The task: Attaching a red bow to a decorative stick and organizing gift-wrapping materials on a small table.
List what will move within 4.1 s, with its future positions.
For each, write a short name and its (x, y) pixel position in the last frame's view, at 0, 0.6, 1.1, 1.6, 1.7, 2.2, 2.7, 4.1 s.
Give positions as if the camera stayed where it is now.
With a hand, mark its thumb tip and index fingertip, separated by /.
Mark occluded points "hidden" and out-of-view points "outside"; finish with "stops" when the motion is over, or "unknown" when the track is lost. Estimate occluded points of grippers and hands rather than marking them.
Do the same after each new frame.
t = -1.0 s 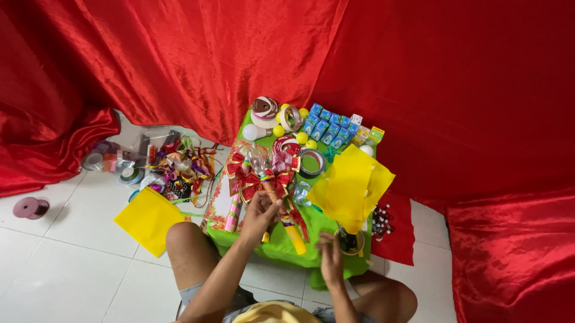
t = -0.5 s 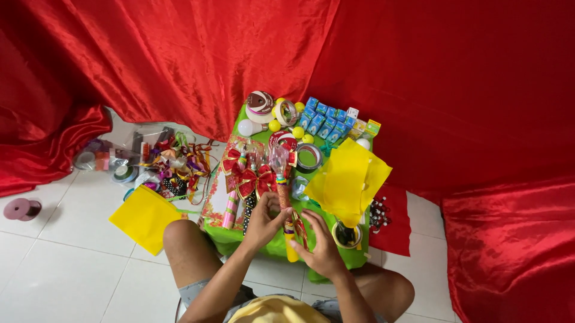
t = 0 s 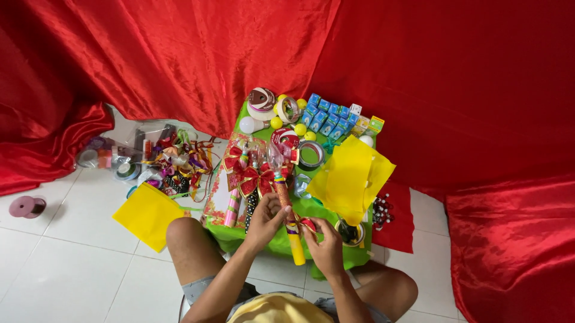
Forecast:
right hand: (304, 229)/(307, 219) (306, 228)/(309, 222) (303, 230)/(303, 228) (304, 228)/(304, 224) (303, 227)/(305, 225) (304, 228)/(305, 226) (309, 225)/(308, 224) (304, 233)/(295, 237)

